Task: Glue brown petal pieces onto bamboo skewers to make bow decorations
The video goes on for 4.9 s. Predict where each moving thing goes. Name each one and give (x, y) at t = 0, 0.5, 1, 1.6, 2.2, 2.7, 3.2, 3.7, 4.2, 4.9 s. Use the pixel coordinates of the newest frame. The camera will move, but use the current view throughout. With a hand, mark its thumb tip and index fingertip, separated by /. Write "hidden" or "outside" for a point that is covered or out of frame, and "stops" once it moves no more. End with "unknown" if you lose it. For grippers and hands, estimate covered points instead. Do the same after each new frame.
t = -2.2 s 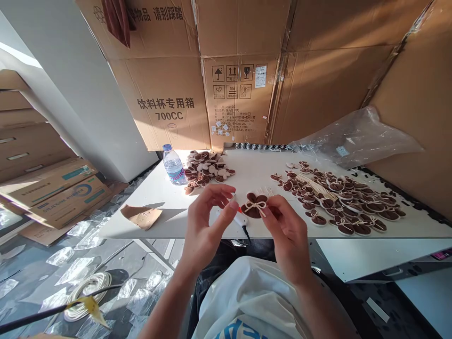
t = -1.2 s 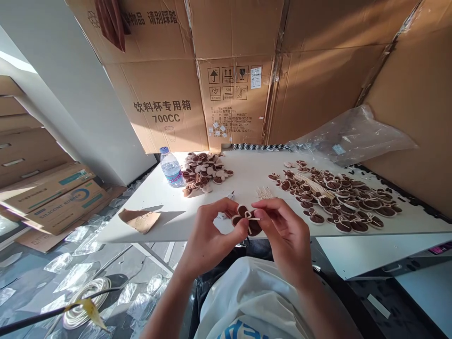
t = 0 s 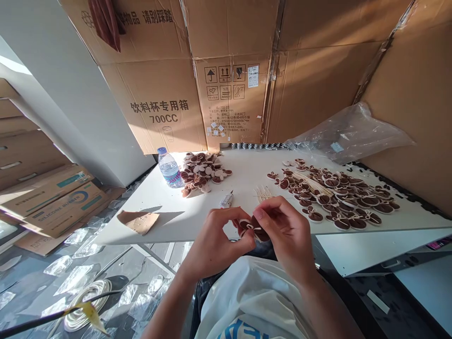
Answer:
brown petal bow decoration: (252, 228) (273, 204) (331, 180) hidden hidden hidden hidden hidden hidden hidden
left hand: (251, 236)/(255, 238) (249, 221)/(248, 200) (231, 214)/(234, 232) (240, 213)/(242, 226) (240, 213)/(237, 220) (234, 205)/(242, 210) (238, 212)/(241, 215) (259, 220)/(260, 226) (289, 270)/(288, 279) (267, 223)/(266, 227)
right hand: (256, 210)/(258, 214) (282, 190)/(280, 192) (335, 174)/(338, 175) (361, 179)/(360, 174) (287, 211)/(288, 214) (281, 210)/(286, 215) (289, 207)/(290, 213) (303, 223)/(304, 225) (290, 284)/(285, 282) (310, 200)/(276, 217)

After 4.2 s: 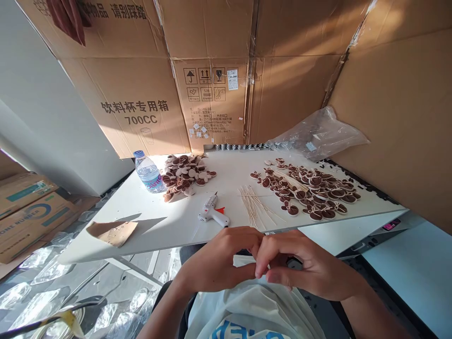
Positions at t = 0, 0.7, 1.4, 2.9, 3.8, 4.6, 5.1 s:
thin cream cord: hidden hidden hidden (276, 209) (262, 231) (252, 234) (252, 240)
left hand: (267, 267)/(266, 275) (246, 223)/(245, 228) (226, 207)/(227, 212) (219, 209)/(213, 213) (245, 231)/(248, 241) (251, 242)/(245, 253) (258, 250)/(253, 261)
right hand: (266, 280)/(262, 278) (282, 198)/(255, 216) (267, 214)/(257, 214) (279, 193)/(281, 193) (275, 221)/(272, 221) (260, 230)/(258, 235) (251, 232)/(249, 240)

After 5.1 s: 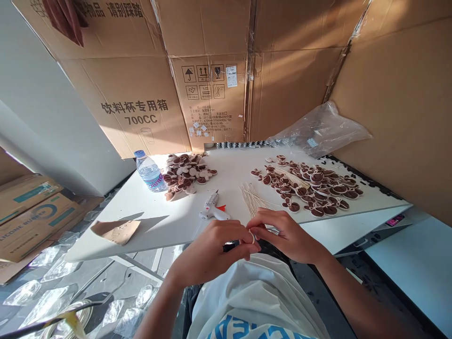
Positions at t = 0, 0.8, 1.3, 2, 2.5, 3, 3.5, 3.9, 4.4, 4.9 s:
thin cream cord: (252, 236) (252, 236) (242, 221) (242, 218) (241, 227) (248, 223) (249, 216) (255, 215) (258, 220) (258, 224)
left hand: (258, 246)/(253, 258) (255, 246)/(259, 254) (240, 223)/(243, 226) (233, 223)/(234, 232) (246, 232)/(242, 247) (246, 227)/(246, 240) (245, 223)/(250, 212) (253, 226)/(256, 220) (252, 226)/(257, 226) (258, 230)/(261, 233)
right hand: (251, 229)/(249, 237) (252, 227)/(249, 233) (246, 224)/(241, 227) (255, 221)/(248, 222) (249, 231)/(244, 230) (251, 219)/(250, 223) (249, 218)/(252, 226) (254, 220)/(263, 227) (258, 221)/(266, 229) (260, 226)/(262, 232)

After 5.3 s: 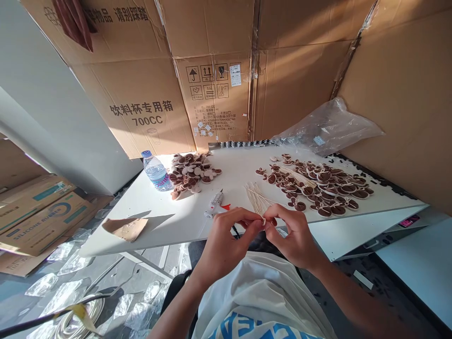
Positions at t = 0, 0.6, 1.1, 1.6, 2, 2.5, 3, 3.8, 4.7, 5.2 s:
thin cream cord: (263, 221) (262, 222) (267, 223) (262, 223) (263, 221) (255, 220) (254, 218) (253, 220) (251, 218) (252, 216)
left hand: (261, 222)/(267, 228) (261, 226)/(265, 230) (267, 225)/(265, 229) (261, 227)/(263, 230) (265, 222)/(261, 227) (253, 224)/(255, 223) (258, 218)/(252, 224) (249, 224)/(249, 229) (250, 220)/(251, 221) (255, 213)/(248, 222)
right hand: (266, 224)/(267, 230) (265, 227)/(268, 231) (268, 225)/(276, 230) (265, 226)/(265, 226) (264, 222)/(270, 223) (256, 226)/(258, 227) (258, 222)/(261, 224) (256, 221)/(256, 224) (256, 224)/(254, 220) (259, 218)/(262, 222)

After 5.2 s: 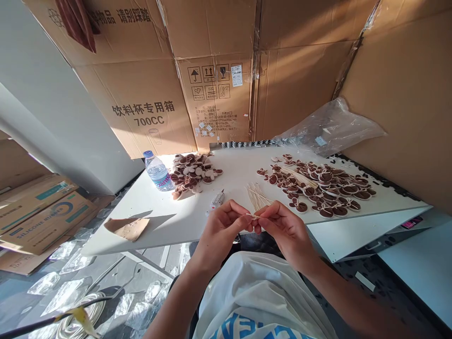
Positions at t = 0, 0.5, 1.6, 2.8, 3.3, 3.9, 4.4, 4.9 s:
left hand: (257, 213)/(249, 223) (252, 217)/(253, 218) (256, 215)/(252, 220) (253, 211)/(250, 216) (255, 219)/(258, 219) (253, 219)/(255, 226) (247, 223)/(248, 231) (252, 221)/(254, 221)

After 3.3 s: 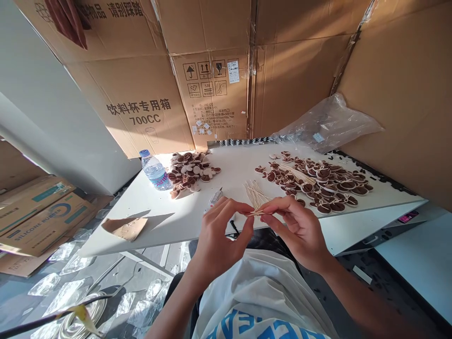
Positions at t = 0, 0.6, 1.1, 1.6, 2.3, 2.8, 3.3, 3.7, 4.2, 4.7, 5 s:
thin cream cord: (256, 213) (253, 214) (253, 222) (255, 216) (257, 217) (255, 216) (254, 214) (255, 214) (254, 216) (252, 215) (256, 218)
left hand: (252, 217)/(255, 217) (250, 217)/(252, 224) (244, 221)/(245, 229) (249, 219)/(250, 219) (250, 219)/(254, 222) (253, 220)/(255, 223) (250, 219)/(252, 223) (252, 217)/(253, 220) (249, 217)/(250, 221) (247, 217)/(248, 219) (249, 221)/(256, 218)
right hand: (266, 219)/(264, 215) (262, 217)/(259, 220) (264, 223)/(264, 227) (263, 219)/(267, 221) (261, 222)/(263, 220) (258, 222)/(254, 221) (260, 217)/(255, 218) (260, 217)/(257, 221) (261, 220)/(258, 223) (259, 219)/(256, 220) (257, 221)/(252, 217)

